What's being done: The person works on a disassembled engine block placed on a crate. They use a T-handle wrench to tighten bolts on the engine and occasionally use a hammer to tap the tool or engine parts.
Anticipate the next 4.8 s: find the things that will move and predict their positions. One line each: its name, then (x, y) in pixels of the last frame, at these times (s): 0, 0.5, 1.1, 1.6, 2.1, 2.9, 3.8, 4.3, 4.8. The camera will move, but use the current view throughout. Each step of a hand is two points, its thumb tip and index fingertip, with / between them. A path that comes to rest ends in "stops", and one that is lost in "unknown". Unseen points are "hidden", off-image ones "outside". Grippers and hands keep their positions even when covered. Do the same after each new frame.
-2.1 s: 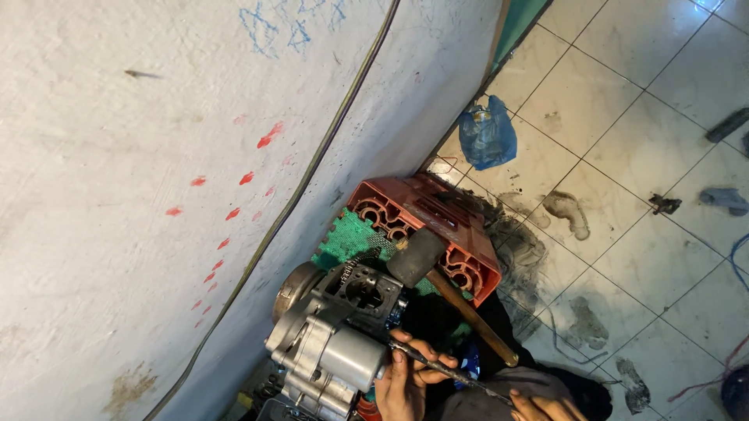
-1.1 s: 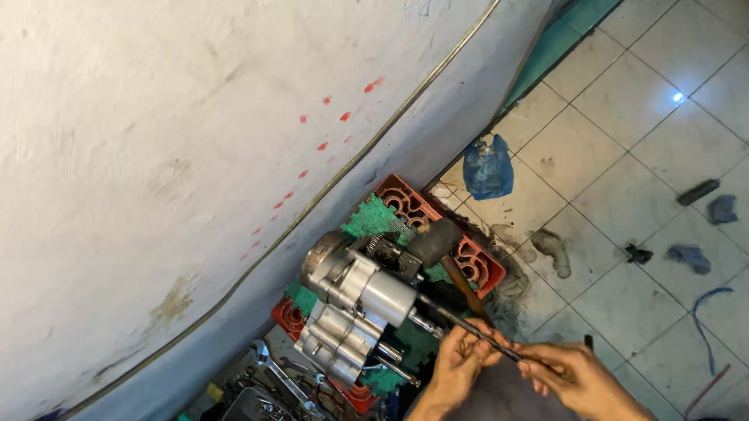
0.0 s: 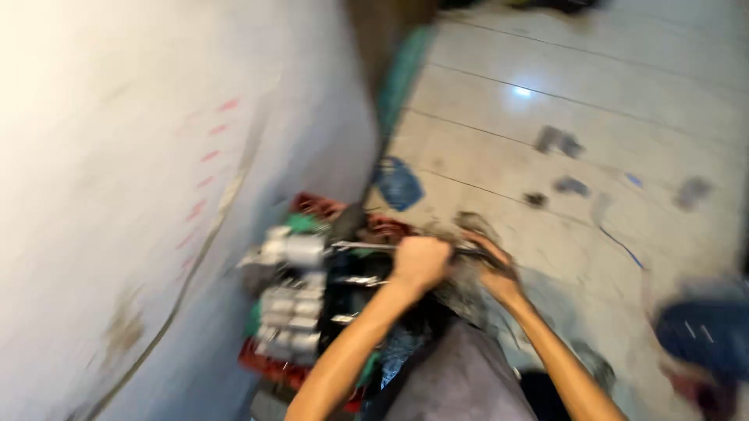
metal T-handle socket wrench: (427, 249) (436, 237) (433, 239) (435, 236) (434, 235) (435, 236) (436, 231) (443, 228) (440, 222)
left hand: (454, 267)/(438, 254) (454, 245)/(443, 244) (453, 250)/(435, 247) (451, 244)/(435, 243) (450, 242)/(431, 242) (442, 239)/(424, 239) (434, 239)/(419, 239) (427, 240)/(412, 241) (428, 230)/(414, 232)
right hand: (473, 256)/(467, 233) (495, 301)/(507, 278) (493, 188)/(485, 183) (493, 301)/(489, 294) (503, 175)/(505, 173) (516, 213)/(528, 218) (515, 259)/(531, 260) (498, 208)/(493, 210) (510, 293)/(527, 285)

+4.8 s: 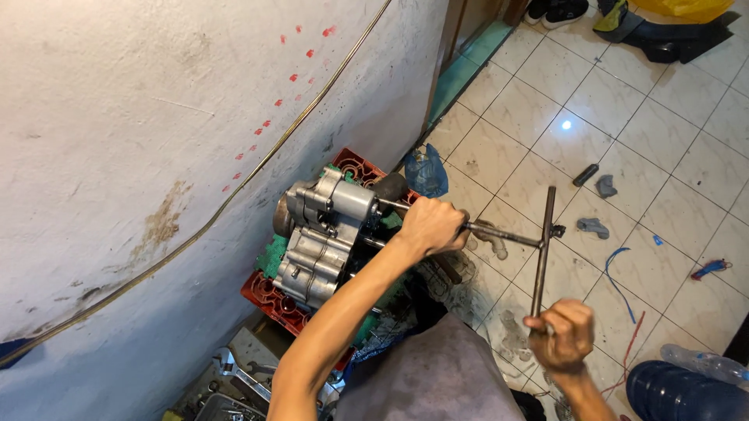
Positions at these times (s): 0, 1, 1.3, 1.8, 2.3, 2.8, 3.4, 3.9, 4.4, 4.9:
metal T-handle socket wrench: (475, 227) (471, 230) (464, 232) (467, 229) (465, 224) (465, 235) (442, 274) (436, 282) (432, 281) (442, 280)
left hand: (460, 230)/(445, 229) (453, 232)/(440, 231) (453, 241)/(444, 234) (457, 236)/(445, 233) (457, 229)/(444, 227) (465, 244)/(458, 239) (444, 280)/(434, 276) (436, 297)/(429, 283) (437, 292)/(431, 278) (433, 310)/(429, 307)
right hand: (525, 315)/(545, 313) (503, 262)/(520, 231) (507, 238)/(512, 250) (508, 234)/(519, 251) (512, 226)/(525, 255) (519, 239)/(533, 256) (496, 282)/(508, 298) (483, 310)/(491, 314) (486, 304)/(490, 310) (496, 292)/(510, 322)

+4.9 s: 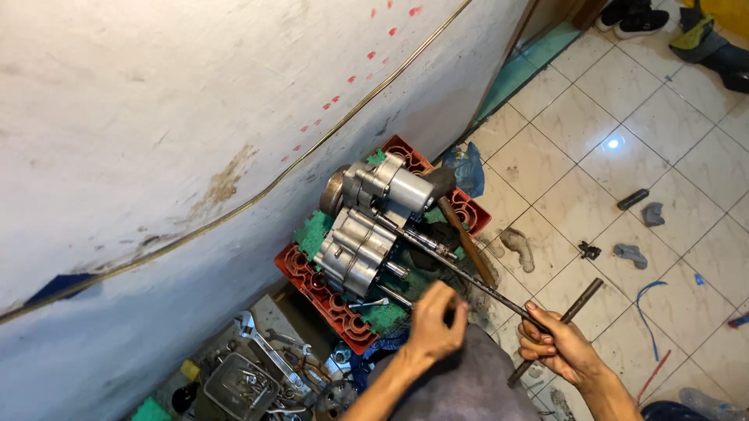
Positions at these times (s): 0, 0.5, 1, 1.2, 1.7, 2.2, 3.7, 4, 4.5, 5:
metal T-handle socket wrench: (476, 282) (476, 290) (479, 278) (484, 278) (486, 274) (478, 273) (482, 267) (485, 268) (493, 269) (494, 274)
left hand: (467, 310)/(463, 306) (523, 319)/(525, 311) (519, 292)/(521, 290) (519, 294)/(522, 290) (517, 293)/(512, 282) (495, 300)/(492, 279) (503, 283)/(495, 268) (499, 289)/(492, 266) (500, 283)/(491, 264) (497, 282)/(489, 266)
right hand: (532, 303)/(542, 335) (571, 308)/(573, 300) (541, 368)/(554, 366) (594, 295)/(615, 292) (535, 367)/(536, 359) (580, 262)/(579, 256) (540, 308)/(544, 295) (567, 356)/(583, 355) (548, 318)/(539, 313) (625, 271)/(630, 277)

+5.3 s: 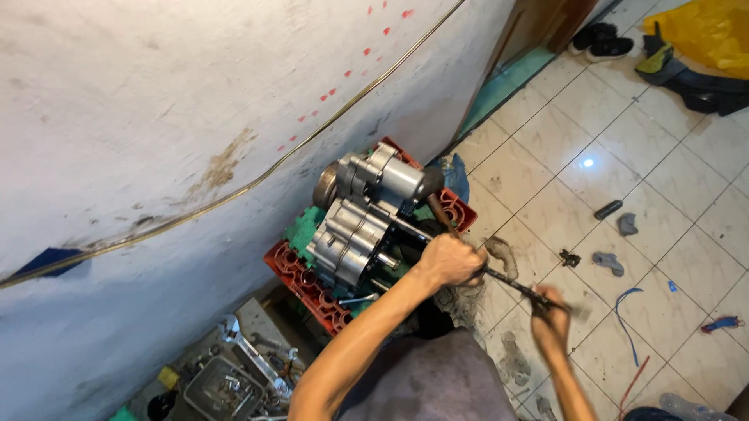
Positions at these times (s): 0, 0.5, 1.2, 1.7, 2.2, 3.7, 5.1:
metal T-handle socket wrench: (474, 265) (485, 243) (464, 260) (464, 259) (467, 260) (491, 243) (492, 239)
left hand: (478, 274)/(467, 256) (483, 251)/(476, 240) (462, 277)/(454, 254) (461, 260)/(460, 252) (465, 273)/(461, 251) (491, 239)/(485, 231) (487, 246)/(482, 230)
right hand: (533, 293)/(530, 292) (570, 320)/(592, 313) (515, 317)/(525, 278) (514, 309)/(523, 282) (522, 299)/(527, 284) (562, 259)/(552, 285) (534, 277)/(554, 266)

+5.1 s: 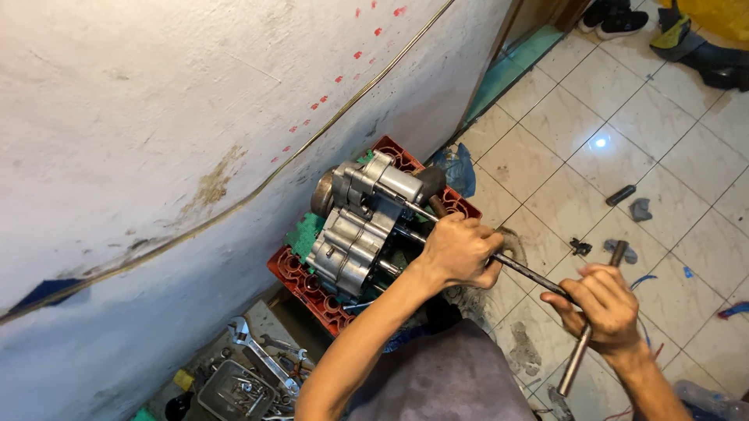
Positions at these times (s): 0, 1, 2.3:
metal T-handle socket wrench: (497, 256) (504, 266) (494, 286)
left hand: (492, 264)/(486, 247) (403, 210)/(363, 175) (379, 213)/(362, 167)
right hand: (542, 296)/(563, 285) (577, 271)/(581, 292) (568, 311)/(563, 323)

